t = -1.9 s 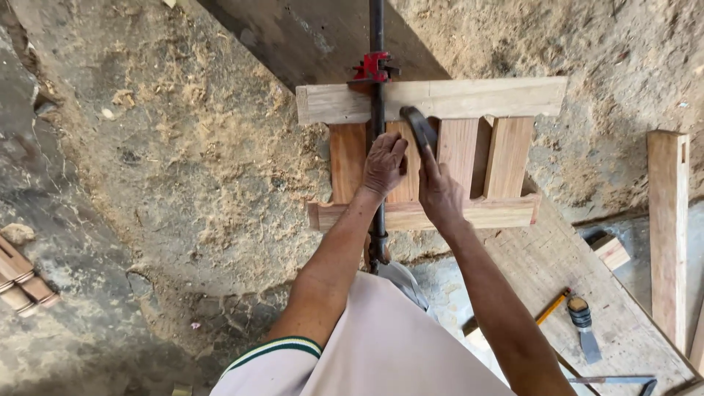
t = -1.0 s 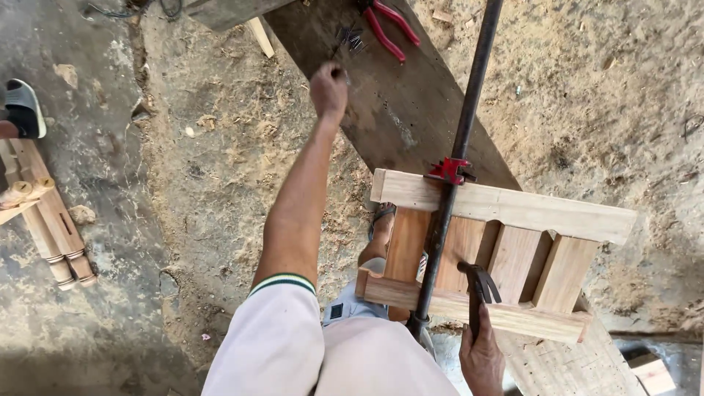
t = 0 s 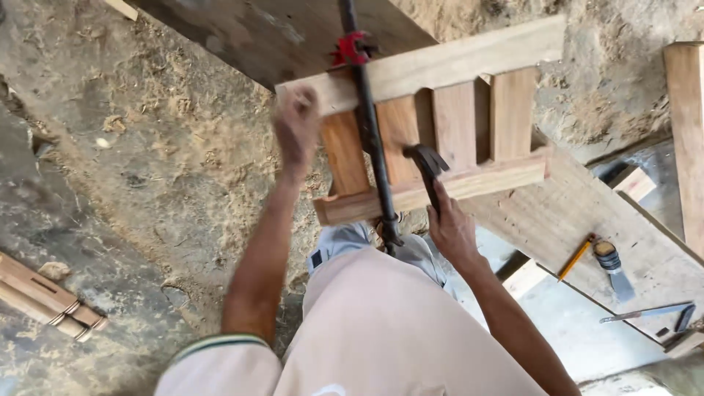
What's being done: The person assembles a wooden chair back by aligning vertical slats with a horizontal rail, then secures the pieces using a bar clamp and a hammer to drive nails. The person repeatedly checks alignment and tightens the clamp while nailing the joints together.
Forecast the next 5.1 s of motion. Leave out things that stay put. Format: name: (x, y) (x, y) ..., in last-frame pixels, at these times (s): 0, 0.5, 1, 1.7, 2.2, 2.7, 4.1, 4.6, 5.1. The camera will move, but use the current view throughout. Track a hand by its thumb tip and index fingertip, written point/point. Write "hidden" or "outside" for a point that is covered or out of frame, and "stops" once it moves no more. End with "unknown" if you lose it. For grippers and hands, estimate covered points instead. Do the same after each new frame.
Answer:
claw hammer: (428, 171) (447, 194) (442, 185) (453, 191) (456, 191) (454, 190) (400, 151) (441, 174) (435, 163)
slatted wooden chair back: (425, 126) (425, 126) (425, 126) (425, 126) (425, 126) (425, 126) (425, 126) (401, 110) (400, 89)
bar clamp with red jaw: (367, 116) (367, 116) (367, 116) (367, 116) (367, 116) (367, 116) (367, 116) (347, 130) (353, 123)
small metal nail: hidden (404, 175) (389, 173) (370, 170) (367, 164) (368, 164) (376, 153) hidden hidden
left hand: (317, 93)/(316, 93) (409, 171)/(400, 159) (418, 247)/(418, 235) (375, 163)/(376, 162) (372, 158)/(364, 157) (372, 156)/(367, 157) (381, 148)/(370, 152) (360, 181)/(339, 181) (373, 167)/(359, 171)
right hand: (430, 207)/(442, 176) (449, 231)/(459, 204) (451, 227)/(459, 201) (471, 228)/(467, 199) (472, 225)/(471, 199) (470, 223)/(468, 198) (430, 186)/(420, 163) (464, 207)/(457, 183) (445, 201)/(450, 188)

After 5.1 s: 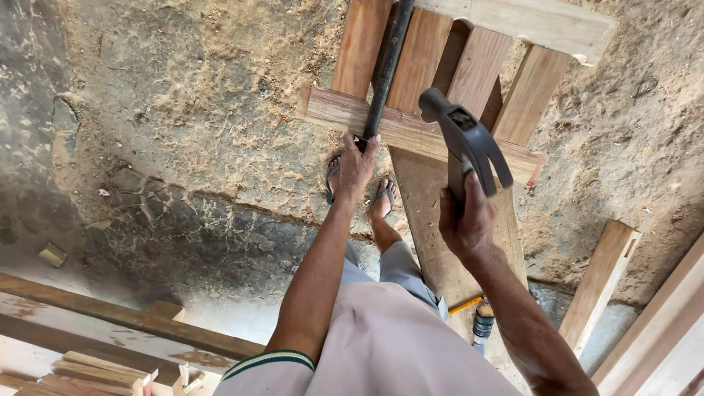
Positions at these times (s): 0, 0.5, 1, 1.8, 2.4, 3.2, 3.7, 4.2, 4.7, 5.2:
claw hammer: (463, 141) (451, 141) (437, 132) (426, 137) (451, 149) (457, 178) (471, 176) (469, 161) (457, 155) (425, 156)
slatted wooden chair back: (449, 75) (454, 71) (454, 71) (458, 78) (465, 87) (466, 94) (477, 88) (502, 93) (495, 106) (481, 120)
bar clamp with red jaw: (384, 84) (388, 83) (393, 79) (397, 81) (404, 88) (412, 89) (424, 71) (456, 72) (454, 78) (487, 48)
left hand: (377, 136)/(357, 137) (384, 134)/(359, 134) (386, 133)/(362, 135) (389, 137)/(366, 138) (395, 140)/(371, 139) (395, 154)/(380, 155) (350, 131)/(340, 123) (379, 82)/(351, 87) (388, 59)/(353, 64) (378, 71)/(369, 61)
right hand: (444, 188)/(468, 168) (433, 180)/(449, 161) (432, 163)/(443, 135) (433, 171)/(438, 142) (446, 191)/(459, 158) (451, 217)/(472, 189) (456, 217)/(486, 187) (447, 208)/(482, 179) (436, 199)/(468, 170) (422, 199)/(440, 163)

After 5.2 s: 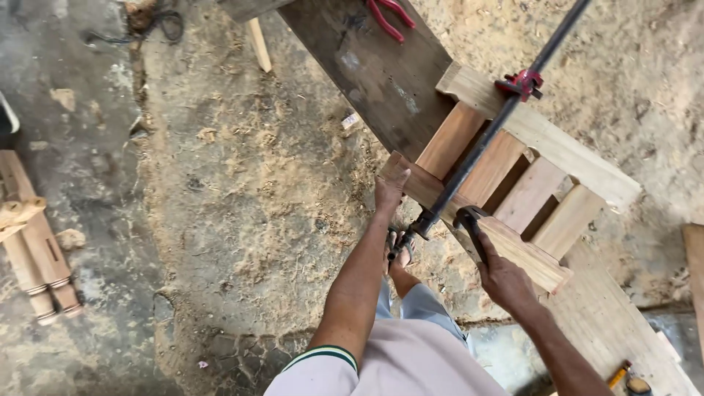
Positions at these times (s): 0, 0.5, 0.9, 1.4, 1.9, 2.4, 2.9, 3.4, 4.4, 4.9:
claw hammer: (471, 224) (470, 206) (479, 218) (477, 212) (483, 219) (484, 221) (484, 221) (462, 182) (476, 186) (492, 191)
bar clamp with red jaw: (493, 130) (495, 158) stops
left hand: (410, 167)/(399, 160) (363, 45)/(361, 46) (383, 37)/(381, 38) (430, 158)/(432, 156) (434, 171)/(436, 168) (434, 168)/(429, 156) (438, 170)/(433, 160) (439, 171)/(435, 159) (431, 168)/(437, 160) (432, 169)/(439, 162)
right hand: (480, 263)/(486, 228) (479, 249)/(484, 217) (484, 252)/(494, 224) (480, 249)/(490, 223) (479, 260)/(496, 233) (476, 261)/(496, 234) (472, 262)/(493, 237) (449, 224)/(471, 201) (462, 221)/(482, 201) (470, 222)/(498, 211)

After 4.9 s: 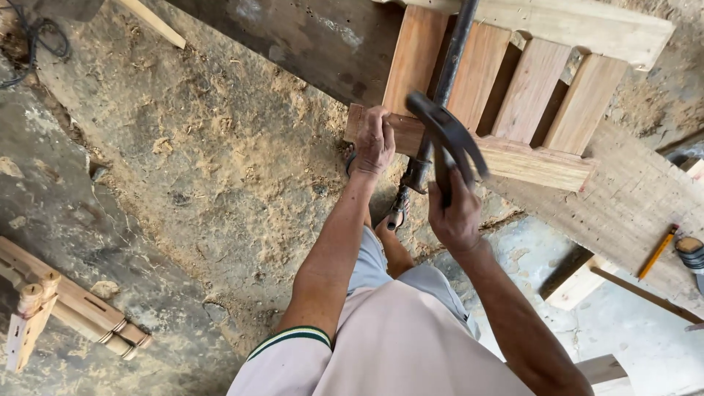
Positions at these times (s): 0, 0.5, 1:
claw hammer: (444, 141) (462, 168) (422, 146)
right hand: (435, 185)/(455, 170) (437, 191)/(461, 187) (428, 183)/(437, 165)

